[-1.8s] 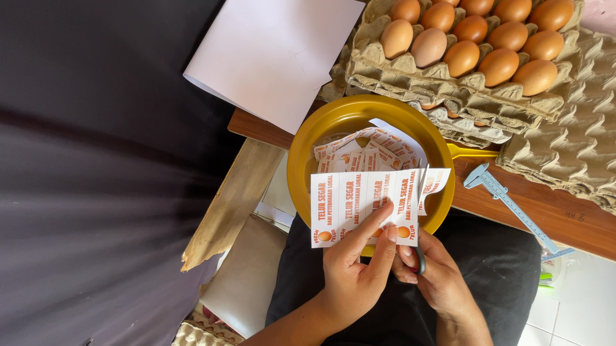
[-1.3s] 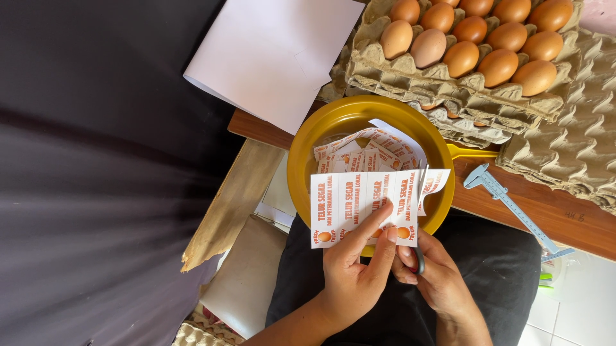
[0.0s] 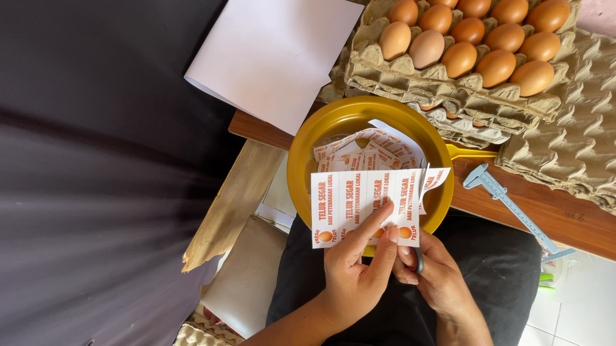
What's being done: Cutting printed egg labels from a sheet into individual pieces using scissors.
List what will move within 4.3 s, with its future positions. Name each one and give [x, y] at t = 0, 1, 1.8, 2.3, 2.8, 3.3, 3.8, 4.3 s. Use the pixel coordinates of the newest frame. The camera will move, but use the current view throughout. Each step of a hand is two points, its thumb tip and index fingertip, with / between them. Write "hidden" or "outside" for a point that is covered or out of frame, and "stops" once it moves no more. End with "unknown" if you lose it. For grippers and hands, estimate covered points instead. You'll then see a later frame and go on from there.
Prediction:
right hand: [399, 247]/[397, 254] [397, 248]/[388, 251] [396, 248]/[392, 254] [395, 249]/[393, 254] [395, 249]/[389, 252] [394, 247]/[389, 253] [394, 248]/[387, 250] [394, 247]/[382, 246]

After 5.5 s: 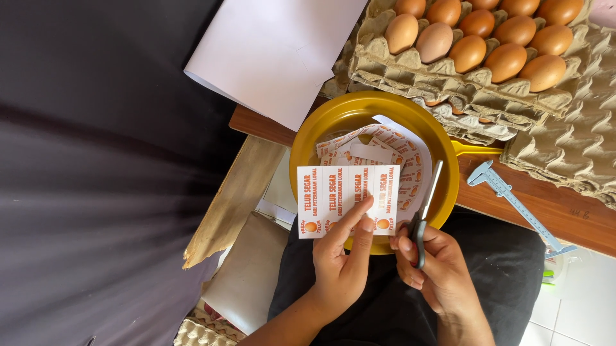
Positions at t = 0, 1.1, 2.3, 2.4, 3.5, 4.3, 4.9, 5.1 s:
black-handled scissors: [422, 215] [407, 235] [389, 240] [393, 243] [407, 230] [402, 217] [396, 211] [395, 210]
printed egg label sheet: [348, 201] [318, 177] [357, 159] [356, 155] [385, 163] [377, 154] [368, 150] [368, 149]
left hand: [368, 225]/[370, 202] [340, 205]/[326, 175] [380, 209]/[355, 168] [380, 206]/[354, 164] [403, 212]/[388, 182] [398, 200]/[380, 170] [389, 194]/[372, 164] [388, 195]/[373, 165]
right hand: [401, 242]/[394, 242] [385, 251]/[389, 255] [371, 263]/[370, 258] [376, 269]/[372, 265] [398, 262]/[381, 252] [396, 250]/[382, 243] [391, 244]/[378, 238] [390, 244]/[377, 236]

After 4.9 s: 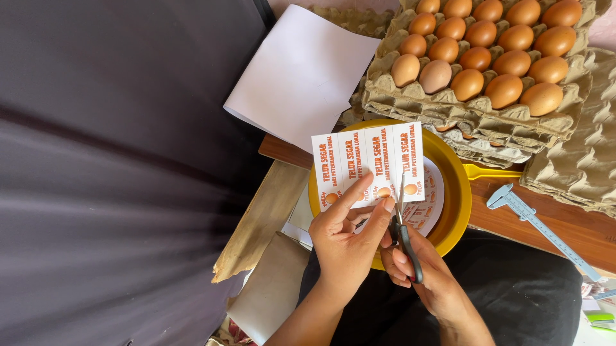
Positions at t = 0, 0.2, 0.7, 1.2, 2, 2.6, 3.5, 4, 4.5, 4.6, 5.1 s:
black-handled scissors: [400, 224] [400, 223] [400, 222] [400, 222] [397, 198] stops
printed egg label sheet: [369, 166] [368, 165] [368, 166] [370, 165] [368, 142] [368, 147] stops
left hand: [389, 205]/[372, 178] [388, 206]/[373, 179] [388, 204]/[373, 178] [389, 203]/[375, 177] [386, 178]/[371, 152] [385, 184]/[371, 157] [383, 183]/[370, 157] stops
right hand: [394, 253]/[385, 250] [394, 253]/[385, 249] [393, 253]/[385, 250] [395, 253]/[385, 248] [391, 227]/[383, 227] [390, 232]/[382, 230] stops

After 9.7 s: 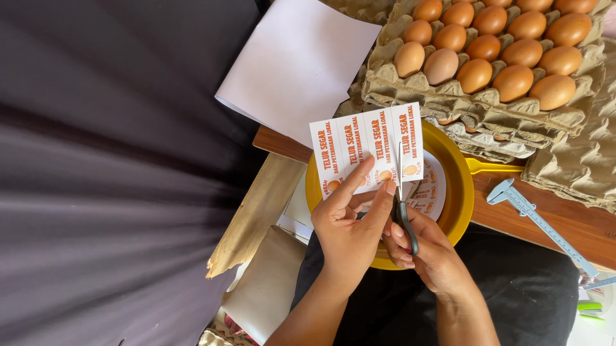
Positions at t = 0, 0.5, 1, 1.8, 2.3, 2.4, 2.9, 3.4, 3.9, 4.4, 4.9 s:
black-handled scissors: [400, 199] [399, 200] [400, 200] [400, 201] [400, 202] [400, 202] [400, 204] [402, 212] [411, 218] [414, 232] [417, 238]
printed egg label sheet: [368, 151] [367, 152] [368, 152] [367, 153] [369, 154] [369, 154] [367, 155] [373, 163] [382, 175] [386, 194] [391, 204]
left hand: [390, 188]/[373, 161] [389, 189]/[372, 162] [390, 189]/[373, 161] [391, 190]/[372, 161] [392, 193]/[372, 164] [392, 194]/[372, 165] [389, 194]/[372, 166] [377, 197]/[359, 167] [377, 205]/[366, 176] [384, 225]/[387, 196] [385, 235]/[391, 204]
right hand: [391, 230]/[391, 236] [390, 230]/[392, 237] [390, 230]/[393, 238] [390, 230]/[393, 237] [389, 231]/[391, 239] [389, 231]/[391, 239] [388, 232]/[392, 241] [389, 240]/[389, 243] [397, 247]/[396, 248] [404, 261]/[400, 260] [406, 263]/[394, 260]

